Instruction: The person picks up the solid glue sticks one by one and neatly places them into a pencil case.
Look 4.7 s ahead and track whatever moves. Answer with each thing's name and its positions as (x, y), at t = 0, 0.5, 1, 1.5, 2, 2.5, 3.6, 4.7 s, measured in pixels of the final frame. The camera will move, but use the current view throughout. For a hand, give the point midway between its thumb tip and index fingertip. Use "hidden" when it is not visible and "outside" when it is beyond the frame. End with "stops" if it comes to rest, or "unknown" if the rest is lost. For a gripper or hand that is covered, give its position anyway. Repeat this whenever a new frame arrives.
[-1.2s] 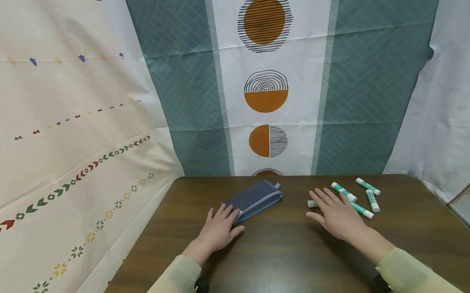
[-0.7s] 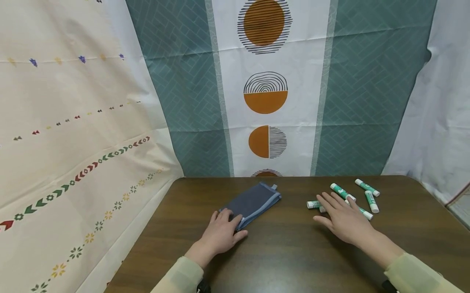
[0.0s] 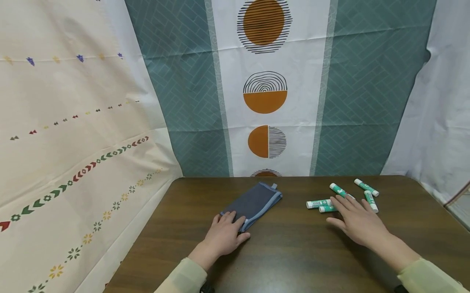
blue mesh pencil case: (253, 206) (254, 206) (255, 207) (256, 206) (257, 206) (258, 205) (261, 203) (262, 202)
left hand: (245, 226) (246, 227) (248, 229) (248, 226) (255, 227) (254, 226) (261, 219) (259, 218)
right hand: (328, 211) (335, 211) (338, 215) (343, 221) (346, 224) (344, 224) (342, 223) (337, 222)

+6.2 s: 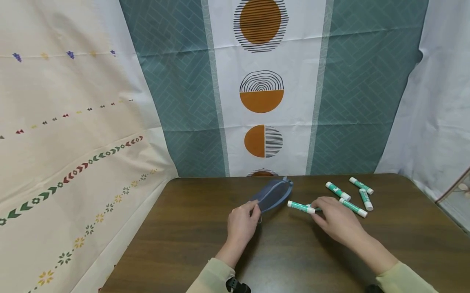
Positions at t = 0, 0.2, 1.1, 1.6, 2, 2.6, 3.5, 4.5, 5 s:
green and white glue stick: (301, 208) (297, 205) (277, 207) (271, 208) (266, 208) (262, 206) (257, 205) stops
right hand: (310, 213) (304, 212) (284, 213) (275, 213) (271, 214) (266, 211) (263, 212) (264, 212) (272, 212)

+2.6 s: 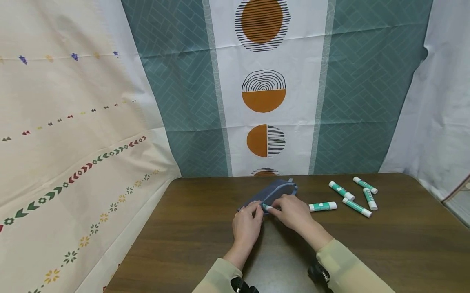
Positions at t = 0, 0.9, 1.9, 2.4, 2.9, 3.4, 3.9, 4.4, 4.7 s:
right hand: (269, 211) (266, 211) (267, 212) (274, 211) (307, 203) (323, 203) (330, 205) (332, 208) (332, 209)

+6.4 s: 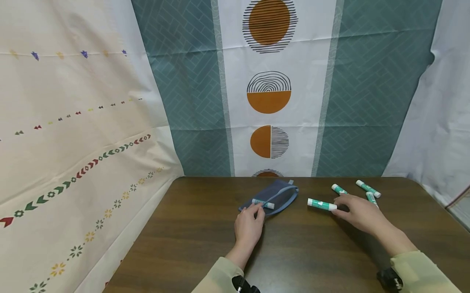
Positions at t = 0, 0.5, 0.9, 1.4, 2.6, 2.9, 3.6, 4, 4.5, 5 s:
green and white glue stick: (322, 205) (317, 201) (309, 200) (299, 200) (279, 202) (273, 203) (266, 204) stops
right hand: (331, 210) (325, 207) (318, 205) (308, 207) (286, 206) (280, 209) (272, 213) (272, 212) stops

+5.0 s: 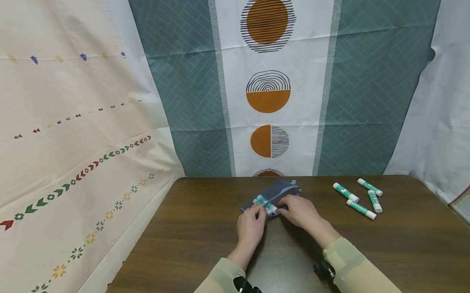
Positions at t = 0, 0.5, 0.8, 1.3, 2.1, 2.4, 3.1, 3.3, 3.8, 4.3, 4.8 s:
green and white glue stick: (375, 202) (375, 202) (375, 202) (375, 202) (375, 202) (375, 202) (375, 202) (375, 202) (373, 201) (369, 200) (365, 199)
right hand: (276, 210) (294, 204) (307, 201) (328, 196) (356, 203) (364, 205) (376, 208) (379, 211) (379, 218) (376, 220) (373, 218)

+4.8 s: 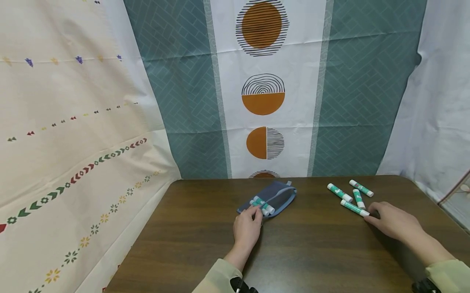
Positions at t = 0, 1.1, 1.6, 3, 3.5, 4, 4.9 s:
green and white glue stick: (355, 208) (357, 208) (357, 207) (318, 195) (304, 198) (293, 203) (278, 203)
right hand: (367, 218) (368, 217) (369, 214) (327, 202) (313, 206) (303, 210) (286, 209)

